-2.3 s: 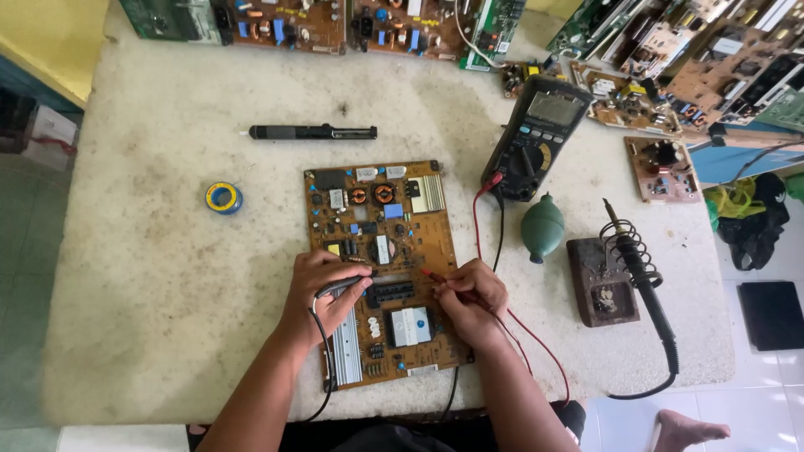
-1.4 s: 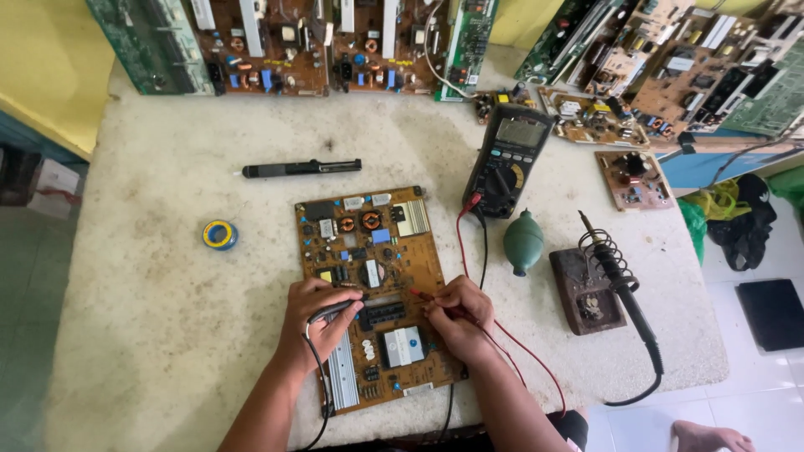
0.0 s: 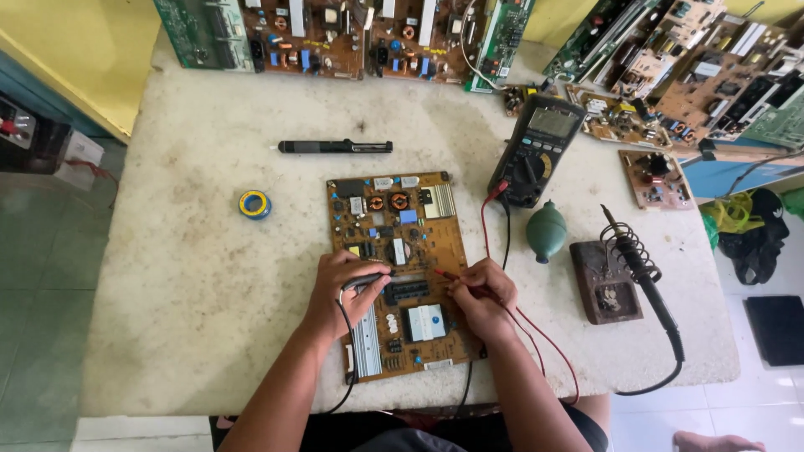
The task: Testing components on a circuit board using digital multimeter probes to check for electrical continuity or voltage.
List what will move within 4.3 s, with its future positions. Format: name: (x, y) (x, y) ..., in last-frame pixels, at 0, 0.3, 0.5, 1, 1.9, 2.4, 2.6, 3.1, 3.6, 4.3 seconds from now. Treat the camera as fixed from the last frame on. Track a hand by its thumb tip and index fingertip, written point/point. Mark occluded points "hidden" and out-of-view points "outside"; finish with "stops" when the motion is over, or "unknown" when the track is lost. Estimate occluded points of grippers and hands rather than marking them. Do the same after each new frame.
black multimeter probe: (366, 279) (365, 280) (368, 283) (367, 284) (368, 282) (369, 281) (369, 280) (369, 282) (368, 282) (350, 271)
red multimeter probe: (460, 280) (460, 281) (459, 280) (456, 268) (447, 255) stops
left hand: (385, 275)/(389, 270) (383, 277)/(388, 275) (384, 277)/(391, 275) (387, 279)/(392, 274) (384, 275)/(390, 272) (386, 278)/(390, 273) (385, 280)/(390, 275) (387, 276)/(393, 273) (390, 277)/(395, 271) (370, 263)/(373, 258)
right hand: (457, 280)/(464, 283) (458, 281)/(464, 285) (457, 282)/(463, 285) (457, 269)/(463, 273) (448, 258)/(456, 261) stops

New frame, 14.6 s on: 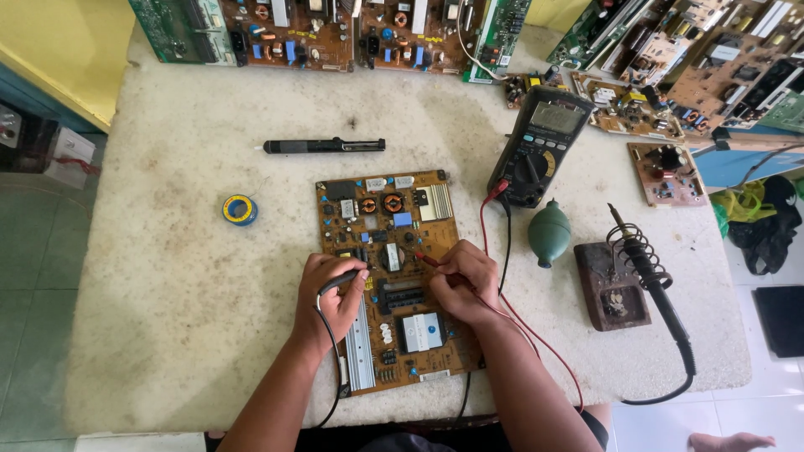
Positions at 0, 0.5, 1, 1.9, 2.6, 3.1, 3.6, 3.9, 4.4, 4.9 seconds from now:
black multimeter probe: (342, 279) (341, 279) (342, 278) (329, 278) (307, 270) (299, 271) stops
red multimeter probe: (441, 267) (442, 268) (441, 268) (533, 297) (520, 348) (533, 339) stops
green rubber air blower bulb: (549, 232) (549, 232) (549, 232) (549, 235) (561, 215) stops
left hand: (363, 269)/(365, 264) (363, 269)/(365, 264) (363, 269)/(365, 264) (347, 267)/(349, 263) (335, 262)/(334, 255) (327, 259)/(327, 255) stops
right hand: (439, 271)/(442, 276) (440, 270)/(442, 275) (439, 270)/(444, 275) (565, 290)/(541, 262) (546, 325)/(522, 324) (551, 318)/(532, 315) stops

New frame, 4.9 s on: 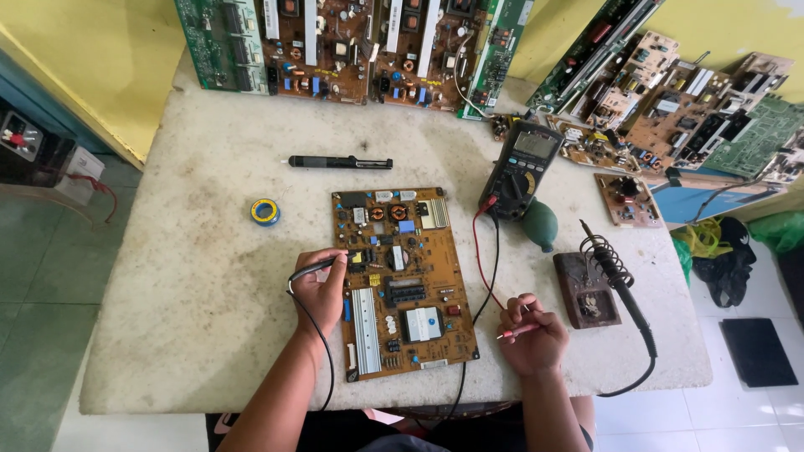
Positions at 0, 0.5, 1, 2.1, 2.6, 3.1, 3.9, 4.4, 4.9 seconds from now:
red multimeter probe: (519, 330) (519, 330) (518, 330) (514, 321) (505, 307) (482, 258) (482, 247) (483, 257) (467, 273)
right hand: (536, 316)/(521, 307) (535, 316)/(520, 306) (535, 316)/(520, 305) (534, 299)/(522, 304) (512, 314)/(519, 309) (480, 261)/(489, 264) (486, 252)/(490, 252) (482, 261)/(490, 269) (470, 276)/(472, 273)

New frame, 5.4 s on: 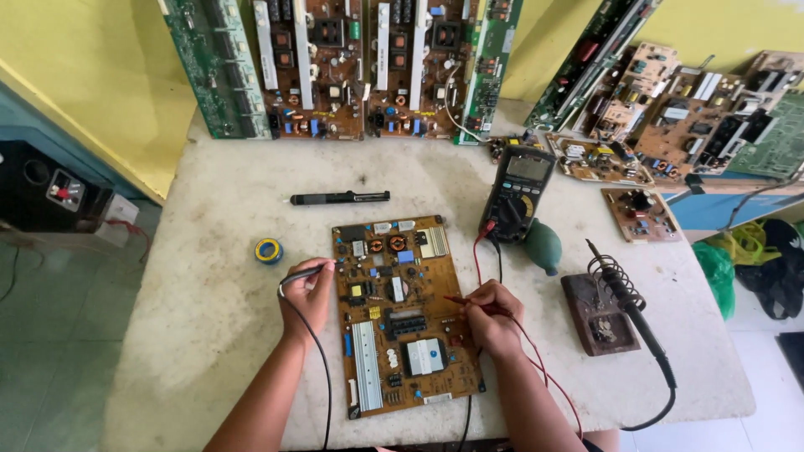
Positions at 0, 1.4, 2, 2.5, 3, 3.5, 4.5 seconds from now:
black multimeter probe: (305, 272) (327, 249) (328, 250) (343, 247) (349, 251) (348, 251) (309, 254)
red multimeter probe: (467, 303) (470, 299) (468, 259) (444, 233) (438, 246) stops
left hand: (334, 266)/(331, 263) (354, 248)/(355, 246) (356, 246)/(358, 244) (368, 240)/(367, 235) (371, 244)/(371, 238) (369, 245)/(368, 238) (330, 245)/(328, 243)
right hand: (472, 303)/(474, 304) (473, 301)/(478, 302) (471, 265)/(477, 264) (441, 236)/(446, 233) (441, 248)/(444, 249) stops

